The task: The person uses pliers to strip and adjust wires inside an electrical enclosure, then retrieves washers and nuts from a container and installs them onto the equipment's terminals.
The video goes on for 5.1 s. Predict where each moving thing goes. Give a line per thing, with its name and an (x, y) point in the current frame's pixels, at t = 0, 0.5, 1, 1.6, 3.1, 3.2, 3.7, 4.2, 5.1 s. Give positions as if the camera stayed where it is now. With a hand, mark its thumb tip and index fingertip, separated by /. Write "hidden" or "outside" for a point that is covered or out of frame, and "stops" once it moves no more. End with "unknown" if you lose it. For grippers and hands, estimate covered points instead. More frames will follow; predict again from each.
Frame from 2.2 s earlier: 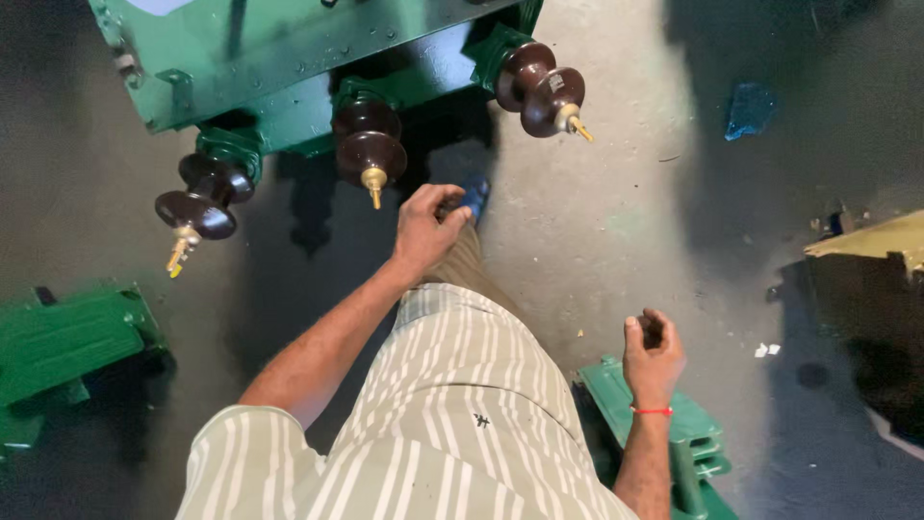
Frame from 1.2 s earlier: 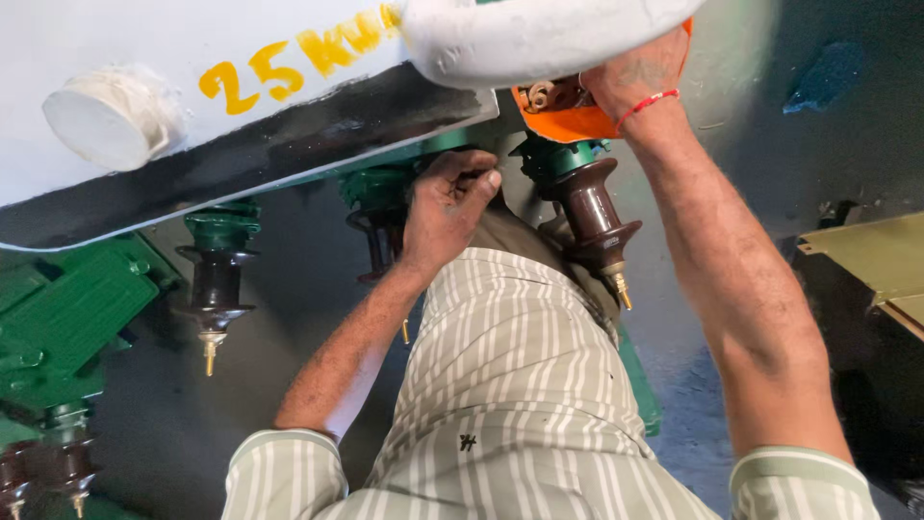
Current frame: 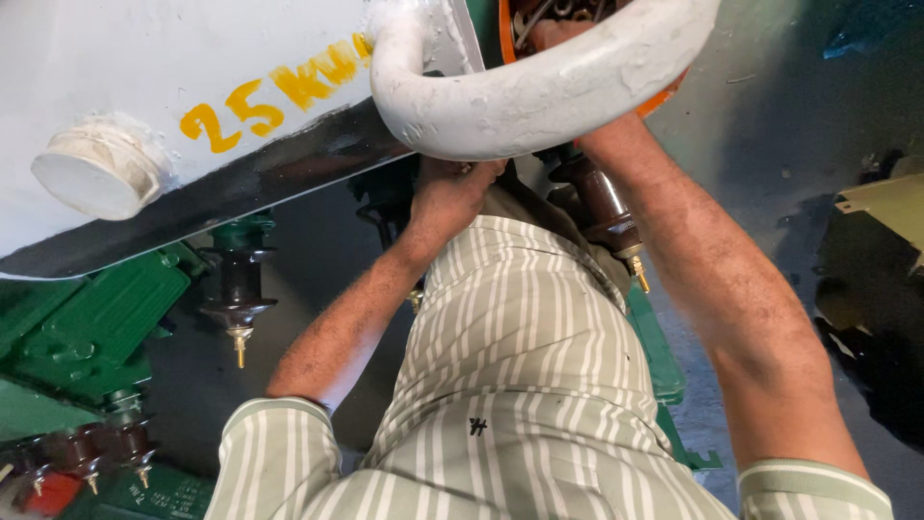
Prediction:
left hand: (504, 157)/(502, 146) (499, 155)/(500, 148) (482, 160)/(483, 151) (488, 165)/(488, 154) (475, 138)/(490, 155) (468, 138)/(483, 154) (473, 135)/(488, 151) (471, 136)/(485, 157) (444, 146)/(460, 156)
right hand: (522, 57)/(532, 34) (631, 36)/(634, 13) (632, 31)/(635, 6) (585, 36)/(590, 12) (584, 52)/(599, 29) (589, 50)/(608, 34) (583, 66)/(590, 9) (586, 40)/(588, 9) (585, 30)/(594, 3)

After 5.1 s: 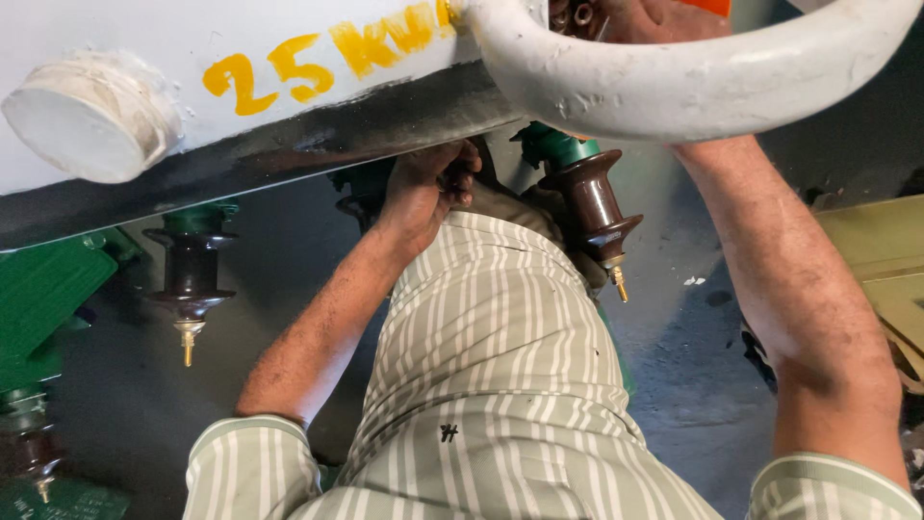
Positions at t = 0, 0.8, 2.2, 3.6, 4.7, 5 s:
left hand: (453, 137)/(466, 150) (457, 133)/(470, 142) (435, 143)/(447, 147) (426, 135)/(443, 139) (447, 132)/(461, 138) (439, 131)/(445, 132)
right hand: (603, 37)/(614, 11) (551, 93)/(555, 74) (584, 40)/(590, 7) (611, 73)/(607, 69) (573, 68)/(576, 50) (585, 56)/outside

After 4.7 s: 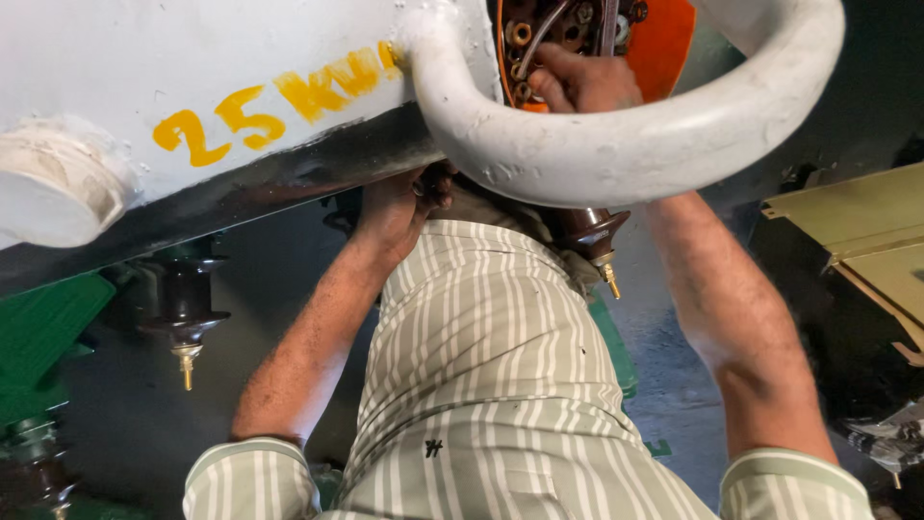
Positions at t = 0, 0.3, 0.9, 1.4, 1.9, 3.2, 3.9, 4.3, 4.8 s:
steel open-ended wrench: (609, 26) (593, 28) (553, 34) (551, 19) stops
left hand: (424, 147)/(439, 151) (416, 145)/(424, 146) (423, 155)/(428, 144) (414, 153)/(421, 147) (420, 151)/(436, 162) (433, 141)/(452, 145) (444, 139)/(456, 149) (442, 141)/(456, 147) (437, 144)/(448, 150)
right hand: (545, 75)/(547, 55) (557, 60)/outside (559, 85)/(568, 48) (635, 88)/(634, 70) (604, 40)/(617, 33) (696, 47)/(671, 54) (587, 41)/(603, 28) (596, 116)/(603, 80) (588, 35)/(611, 25)

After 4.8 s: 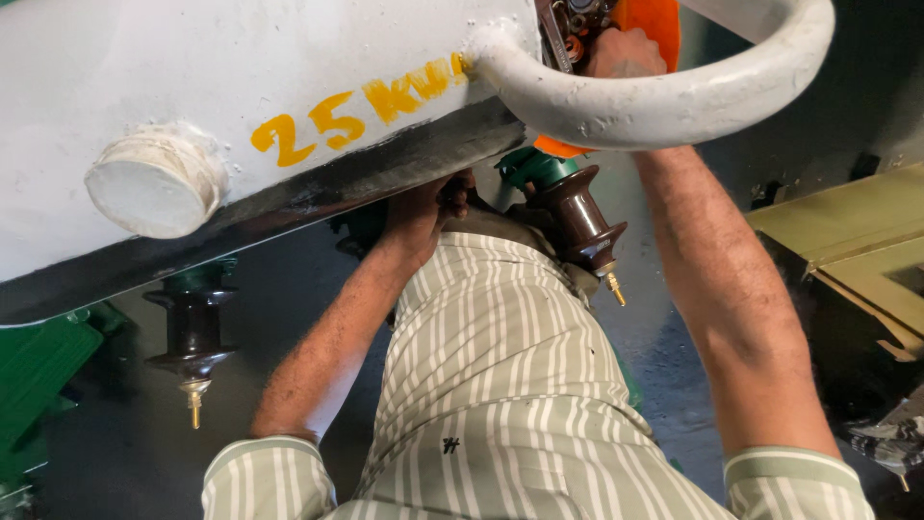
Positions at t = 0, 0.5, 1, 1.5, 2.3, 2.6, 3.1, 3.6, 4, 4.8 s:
handful of brass nuts: hidden (616, 96) hidden hidden hidden hidden hidden hidden hidden (628, 141)
left hand: (453, 164)/(462, 169) (438, 161)/(456, 167) (449, 161)/(461, 165) (448, 164)/(460, 168) (440, 162)/(457, 170) (434, 158)/(452, 167) (449, 166)/(459, 178) (444, 164)/(462, 169) (437, 162)/(457, 168) (478, 163)/(481, 173)
right hand: (580, 66)/(598, 57) (631, 98)/(618, 84) (626, 118)/(625, 102) (586, 10)/(590, 2) (627, 74)/(614, 71) (659, 33)/(637, 49) (564, 20)/(576, 19) (677, 81)/(658, 77) (582, 67)/(584, 56) (703, 123)/(668, 97)

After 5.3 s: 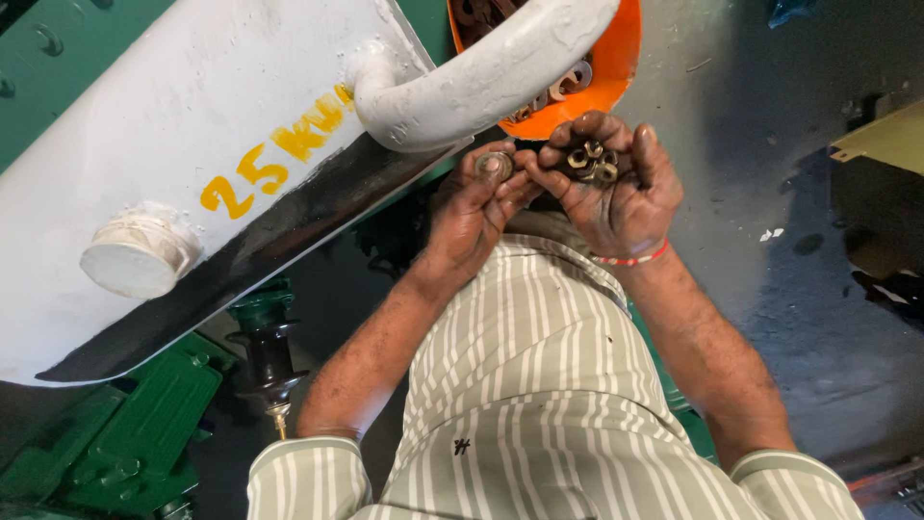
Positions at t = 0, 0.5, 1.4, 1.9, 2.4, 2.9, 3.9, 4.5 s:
handful of brass nuts: (591, 162) (492, 187) hidden hidden hidden hidden hidden hidden
left hand: (492, 165)/(507, 151) (472, 153)/(502, 146) (449, 178)/(470, 172) (455, 179)/(476, 177) (450, 181)/(475, 183) (443, 184)/(466, 183) (440, 182)/(469, 182) (447, 178)/(471, 177)
right hand: (654, 126)/(582, 130) (578, 141)/(574, 125) (556, 86)/(559, 68) (586, 79)/(583, 39) (575, 56)/(578, 21) (568, 60)/(570, 36) (563, 20)/(571, 9) (568, 7)/outside

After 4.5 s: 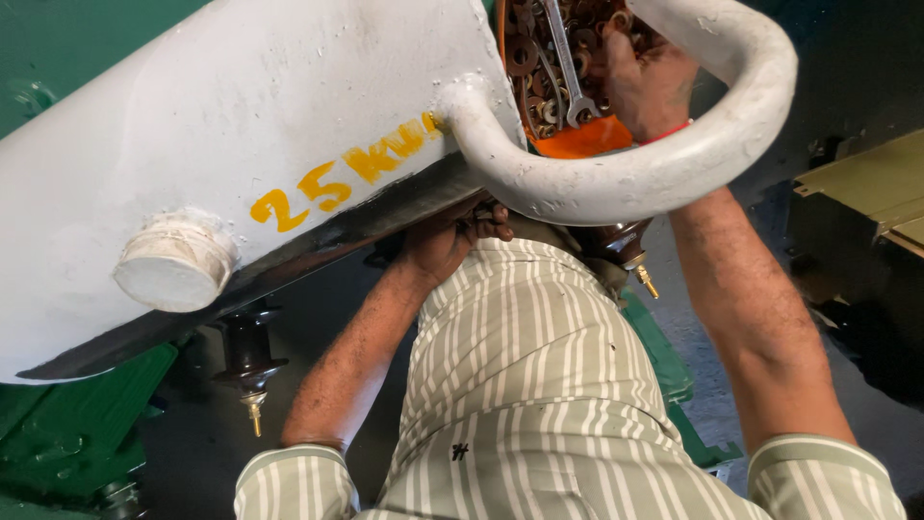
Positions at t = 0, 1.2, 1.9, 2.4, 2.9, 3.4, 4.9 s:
stack of metal washers: hidden (500, 206) (692, 324) (695, 457) (746, 506) (729, 511) (710, 504)
handful of brass nuts: hidden (489, 239) (663, 346) (670, 466) (730, 507) (719, 512) hidden
pair of brass nuts: hidden hidden (680, 364) (672, 477) outside outside hidden
left hand: (472, 188)/(494, 189) (475, 194)/(519, 187) (680, 304)/(717, 322) (698, 444)/(712, 456) (755, 496)/(750, 507) (743, 513)/(724, 506) (717, 508)/(701, 491)

